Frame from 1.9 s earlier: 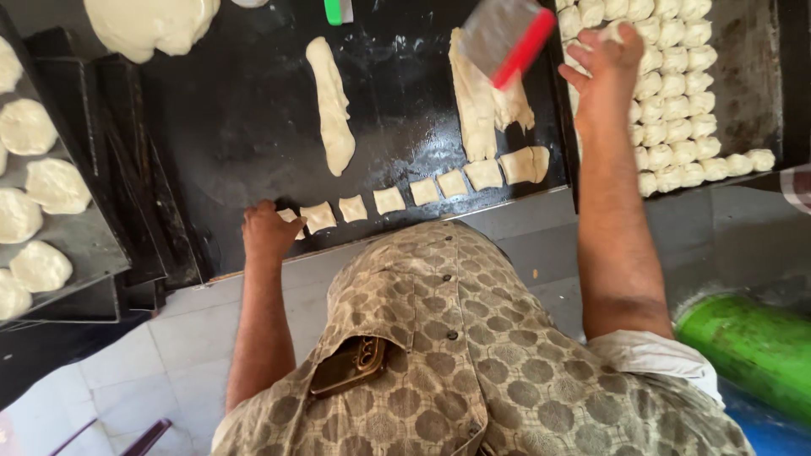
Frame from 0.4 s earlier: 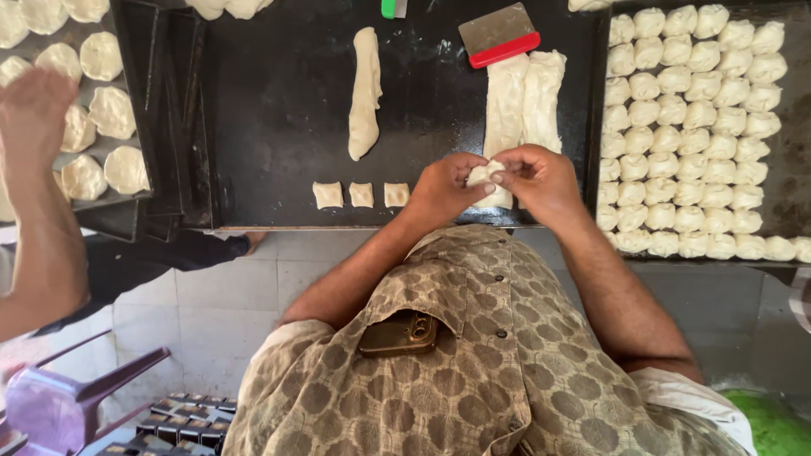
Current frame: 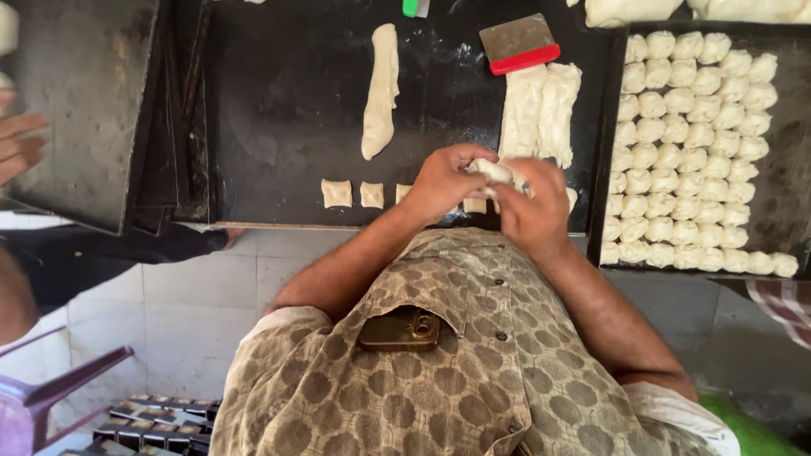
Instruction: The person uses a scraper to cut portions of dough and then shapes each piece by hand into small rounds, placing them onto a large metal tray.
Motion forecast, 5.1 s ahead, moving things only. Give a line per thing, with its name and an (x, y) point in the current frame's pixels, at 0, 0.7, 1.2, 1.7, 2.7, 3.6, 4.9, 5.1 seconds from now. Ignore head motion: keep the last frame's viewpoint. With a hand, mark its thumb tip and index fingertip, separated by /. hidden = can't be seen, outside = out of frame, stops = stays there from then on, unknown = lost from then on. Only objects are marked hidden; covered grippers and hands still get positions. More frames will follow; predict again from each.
small dough piece: (492, 171) (467, 173) (487, 166) (479, 167) (756, 201) outside stops
small dough piece: (336, 193) (336, 193) (336, 193) (336, 193) (394, 181) (501, 172) (467, 174) (486, 181)
left hand: (487, 180)/(492, 161) (474, 176)/(471, 164) (483, 179)/(487, 141) (475, 174)/(480, 158) (390, 189)/(377, 181) (488, 184)/(488, 167) (467, 182)/(464, 167) (477, 185)/(478, 169)
right hand: (496, 188)/(499, 176) (491, 222)/(497, 219) (519, 161)/(522, 155) (481, 194)/(483, 181) (759, 204)/(794, 197) (790, 240)/(788, 240) (530, 177)/(527, 162) (502, 187)/(503, 164)

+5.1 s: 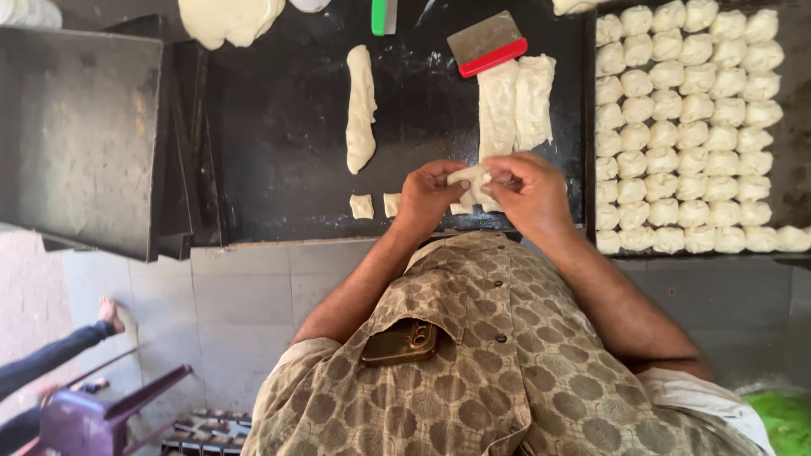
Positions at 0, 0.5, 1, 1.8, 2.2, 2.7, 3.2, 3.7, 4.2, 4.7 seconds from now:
small dough piece: (471, 181) (455, 173) (462, 183) (504, 177) outside (796, 199) stops
small dough piece: (361, 205) (361, 205) (361, 205) (361, 205) (361, 205) (375, 205) (389, 205) (409, 191) (440, 173) (454, 158)
flat torn dough strip: (533, 101) (533, 101) (533, 101) (533, 101) (533, 101) (533, 101) (543, 94) (541, 86) (545, 87) (564, 89)
left hand: (465, 185)/(466, 168) (463, 177)/(471, 158) (467, 189)/(465, 154) (470, 178)/(475, 172) (449, 172)/(452, 163) (420, 183)/(411, 171) (396, 207)/(381, 200) (396, 206)/(386, 195) (408, 201)/(407, 195) (419, 188)/(418, 177)
right hand: (486, 186)/(485, 163) (462, 205)/(465, 189) (482, 182)/(474, 174) (510, 189)/(516, 164) outside outside (550, 139)/(547, 129) (515, 155)/(506, 143) (530, 165)/(529, 158) (553, 168)/(549, 166)

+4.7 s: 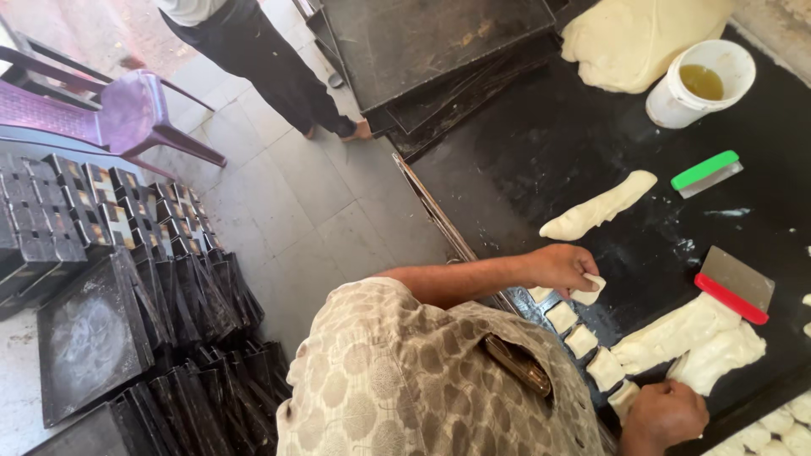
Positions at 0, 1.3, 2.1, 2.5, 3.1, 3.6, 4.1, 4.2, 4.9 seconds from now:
small dough piece: (588, 289) (668, 337) (646, 323) (662, 323) outside outside outside stops
small dough piece: (540, 293) (540, 293) (540, 293) (540, 293) (576, 295) (612, 288) (659, 348) (669, 350) (645, 306)
flat torn dough strip: (722, 357) (744, 354) (744, 354) (744, 354) (744, 354) (744, 354) (744, 354) (744, 354) (730, 328)
left hand: (596, 289)/(593, 279) (658, 349)/(670, 336) (647, 329)/(655, 318) (654, 323)/(668, 316) (554, 288)/(562, 266) (590, 276)/(591, 264) (617, 324)/(628, 310) (625, 329)/(632, 317) (603, 297)/(605, 288)
right hand: (668, 391)/(666, 386) (669, 358)/(689, 355) (667, 330)/(673, 322) (671, 334)/(681, 328) outside outside outside outside (689, 347)/(695, 348)

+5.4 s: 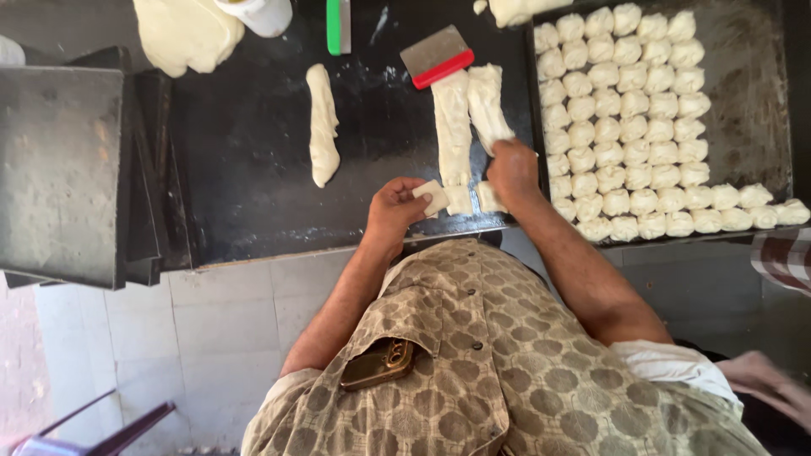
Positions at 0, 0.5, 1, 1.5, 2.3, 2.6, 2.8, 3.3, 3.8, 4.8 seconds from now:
small dough piece: (430, 196) (442, 197) (430, 191) (449, 188) (554, 184) outside outside (793, 185) stops
small dough piece: (432, 214) (432, 214) (432, 214) (432, 214) (432, 214) (432, 214) (432, 214) (428, 194) (394, 198) (400, 220)
flat torn dough strip: (488, 106) (505, 101) (505, 101) (505, 101) (505, 101) (505, 101) (505, 101) (505, 101) (503, 105) (475, 144)
left hand: (427, 196)/(425, 184) (442, 194)/(444, 181) (437, 197)/(442, 178) (457, 197)/(453, 170) (478, 189)/(487, 181) (462, 183)/(466, 178) (461, 183)/(463, 180) (437, 207)/(424, 186) (399, 207)/(393, 189) (413, 215)/(407, 198)
right hand: (499, 159)/(495, 153) (456, 199)/(458, 179) (447, 216)/(439, 203) (465, 188)/(460, 176) (554, 193)/(572, 167) outside outside (702, 176)/(698, 174) (515, 151)/(513, 147) (465, 206)/(463, 186)

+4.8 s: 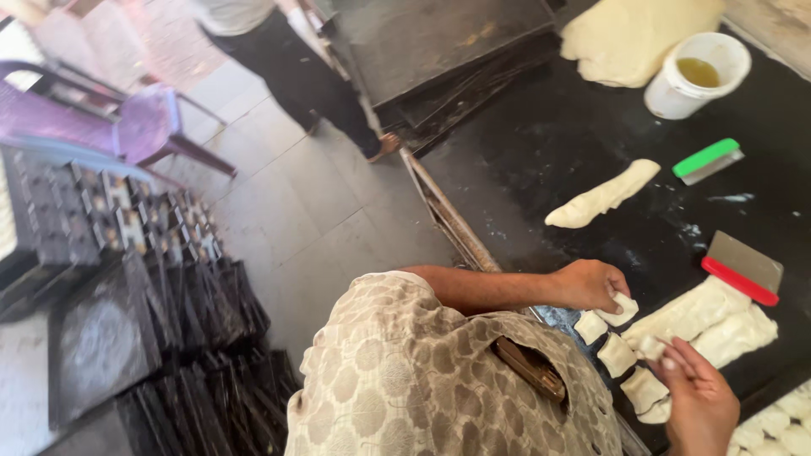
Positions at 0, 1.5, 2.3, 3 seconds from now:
small dough piece: (618, 308) (654, 303) (685, 325) (708, 373)
flat torn dough strip: (735, 337) (712, 312) (681, 303) (681, 303)
left hand: (624, 315)/(628, 299) (633, 306)/(640, 302) (657, 328)/(669, 309) (658, 346)/(682, 354)
right hand: (660, 355)/(670, 341) (710, 352)/(723, 345) (674, 329)/(692, 321) (686, 375)/(721, 369)

